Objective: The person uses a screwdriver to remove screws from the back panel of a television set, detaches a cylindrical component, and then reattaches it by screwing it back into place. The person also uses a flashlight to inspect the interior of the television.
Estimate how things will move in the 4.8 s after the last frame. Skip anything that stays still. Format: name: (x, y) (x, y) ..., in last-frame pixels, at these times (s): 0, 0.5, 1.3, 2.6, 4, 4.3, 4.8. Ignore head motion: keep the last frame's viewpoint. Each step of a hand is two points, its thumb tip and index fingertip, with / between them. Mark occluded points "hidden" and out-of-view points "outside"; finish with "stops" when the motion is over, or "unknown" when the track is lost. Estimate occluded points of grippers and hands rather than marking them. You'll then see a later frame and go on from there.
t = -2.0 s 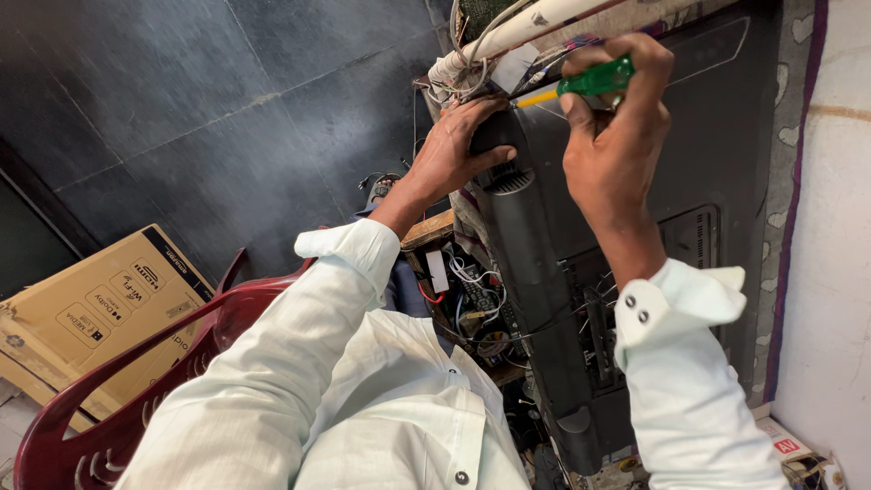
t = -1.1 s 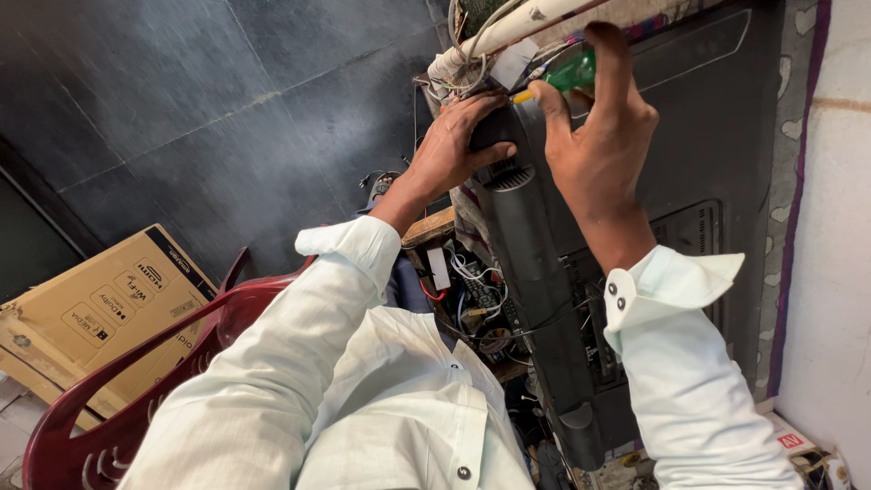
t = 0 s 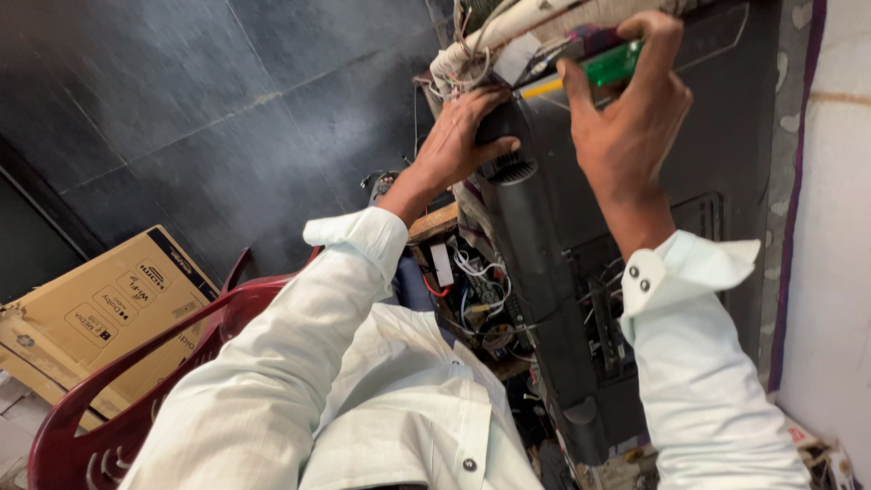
green-handled screwdriver with yellow shaft: (585, 75) (574, 67) (570, 81) (574, 87) (561, 81) (574, 91) (731, 250)
right hand: (556, 63)/(614, 31) (547, 66)/(596, 29) (537, 76)/(591, 39) (550, 82)/(607, 47) (539, 77)/(585, 34) (546, 74)/(604, 64) (727, 250)/(793, 266)

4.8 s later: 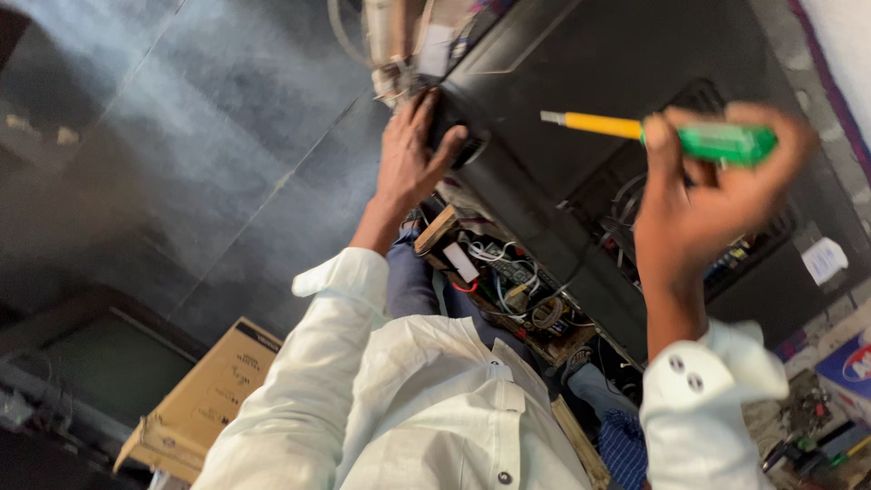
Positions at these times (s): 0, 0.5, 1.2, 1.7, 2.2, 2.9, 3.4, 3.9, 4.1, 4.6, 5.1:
green-handled screwdriver with yellow shaft: (660, 133) (759, 446) outside outside outside outside outside (681, 455) (669, 448) (687, 451) (710, 458)
small black flashlight with orange rim: hidden hidden outside outside outside outside outside outside outside (860, 478) outside
left hand: (463, 128)/(433, 85) (532, 148)/(538, 111) (841, 433)/(859, 432) (818, 470)/(835, 480) (831, 480)/(864, 484) (762, 470)/(789, 459) (758, 466)/(788, 453) (763, 464)/(794, 454) (757, 459)/(787, 449) (783, 445)/(814, 435) (818, 430)/(850, 420)
right hand: (657, 135)/(727, 121) (761, 456)/(816, 475) outside outside outside outside outside (694, 432)/(712, 419) (681, 422)/(703, 411) (694, 425)/(723, 413) (720, 428)/(738, 418)

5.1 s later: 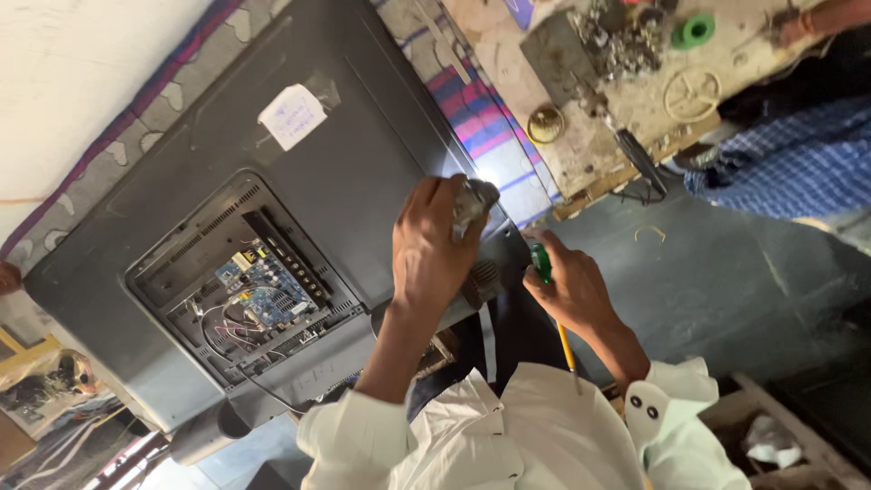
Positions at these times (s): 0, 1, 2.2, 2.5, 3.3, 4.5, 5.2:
green-handled screwdriver with yellow shaft: (555, 306) (544, 127) (683, 200) (694, 308) (654, 406) (673, 371) (589, 330)
small black flashlight with orange rim: (472, 203) (468, 120) (472, 121) (472, 121) hidden hidden (491, 300)
left hand: (483, 213)/(465, 173) (491, 137)/(459, 115) unknown
right hand: (526, 267)/(532, 226) (488, 61)/(498, 49) (711, 226)/(765, 204) (756, 334)/(785, 320) (694, 442)/(731, 439) (690, 397)/(755, 407) (600, 343)/(626, 333)

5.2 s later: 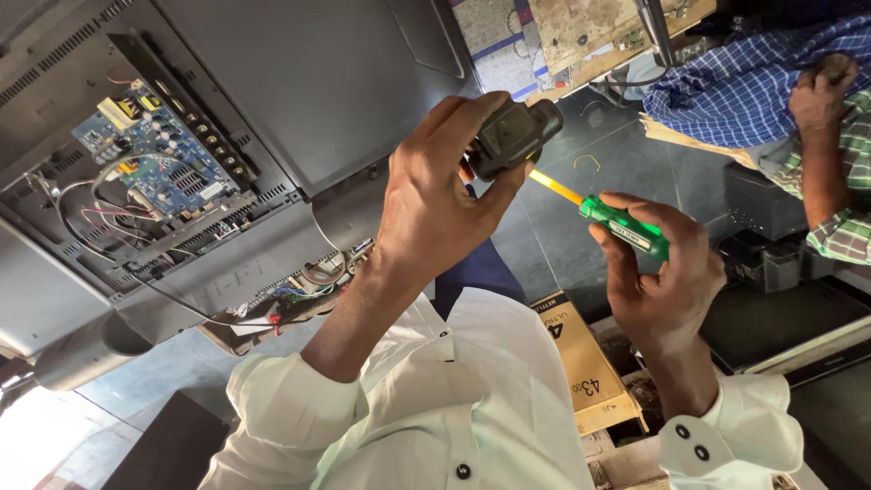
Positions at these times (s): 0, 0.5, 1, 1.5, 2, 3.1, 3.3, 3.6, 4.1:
green-handled screwdriver with yellow shaft: (591, 207) (571, 195) (550, 185) (557, 185) (535, 194) (542, 207) (527, 220) (535, 207) (530, 199)
small black flashlight with orange rim: (512, 136) (487, 143) (492, 147) (510, 178) (470, 244) (506, 204) stops
left hand: (521, 165)/(503, 96) (508, 168)/(483, 101) (509, 172)/(486, 103) (512, 197)/(501, 125) (476, 241)/(468, 185) (492, 163)/(504, 161) (491, 156)/(497, 147) stops
right hand: (598, 224)/(640, 205) (575, 211)/(609, 191) (552, 201)/(567, 176) (545, 193)/(568, 156) (527, 209)/(563, 182) (530, 207)/(538, 180) (533, 222)/(527, 201) (516, 194)/(543, 178) (516, 192)/(547, 165)

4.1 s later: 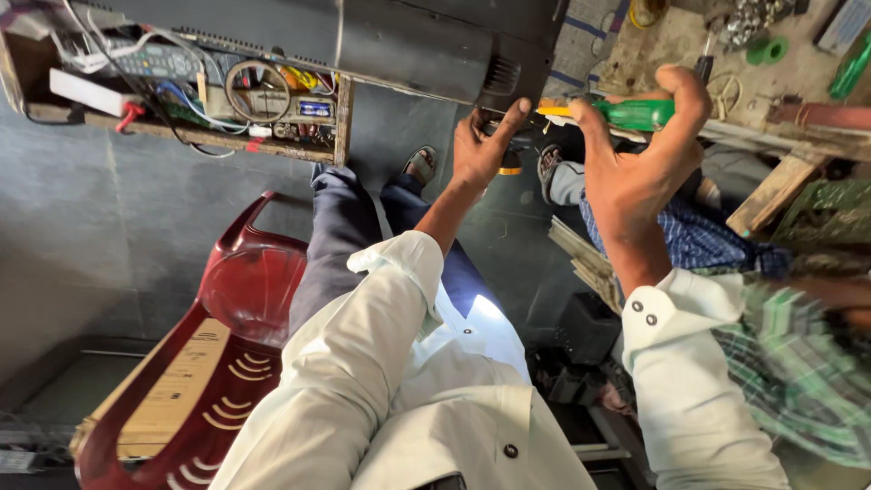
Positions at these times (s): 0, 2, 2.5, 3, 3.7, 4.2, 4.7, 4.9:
green-handled screwdriver with yellow shaft: (599, 113) hidden (632, 70) (638, 65) (640, 60) (553, 118) (599, 111) (629, 124)
left hand: (523, 108)/(518, 114) (546, 112)/(544, 97) (556, 111)/(537, 91) (544, 109)/(532, 96) (547, 106)/(533, 98) (543, 107)/(531, 97) (550, 111)/(533, 115) (527, 143)/(514, 157)

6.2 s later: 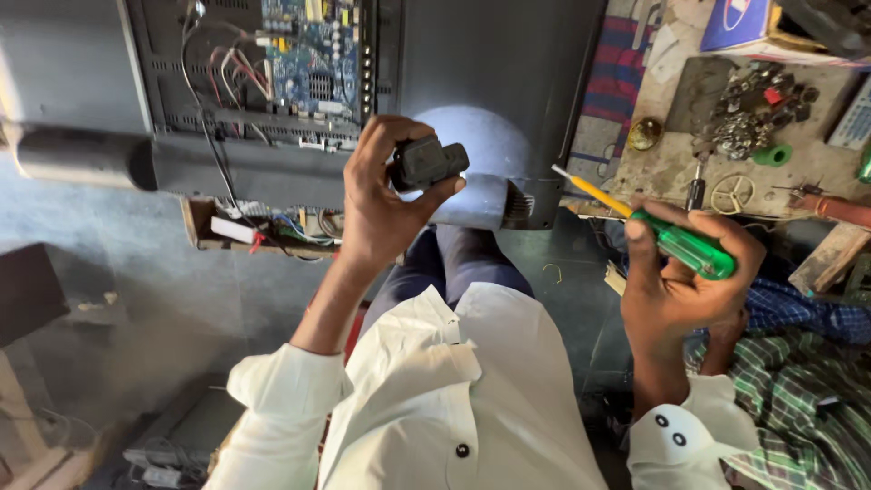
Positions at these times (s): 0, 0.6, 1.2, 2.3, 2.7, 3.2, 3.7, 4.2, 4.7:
green-handled screwdriver with yellow shaft: (640, 219) (774, 55) (770, 31) (600, 82) (366, 164) (105, 230) (59, 203) outside outside
small black flashlight with orange rim: (427, 163) (607, 49) (630, 75) (482, 124) (338, 181) (183, 227) (123, 264) (29, 275) (2, 264)
left hand: (461, 185)/(426, 142) (635, 68)/(609, 19) (640, 91)/(633, 48) (463, 43)/(483, 73) (302, 102)/(337, 127) (141, 157)/(174, 179) (79, 205)/(106, 219) outside/(10, 234) outside
right hand: (638, 232)/(698, 228) (757, 58)/(809, 45) (752, 31)/(800, 14) (604, 97)/(686, 81) (368, 181)/(423, 161) (95, 244)/(116, 221) (43, 210)/(43, 165) outside outside

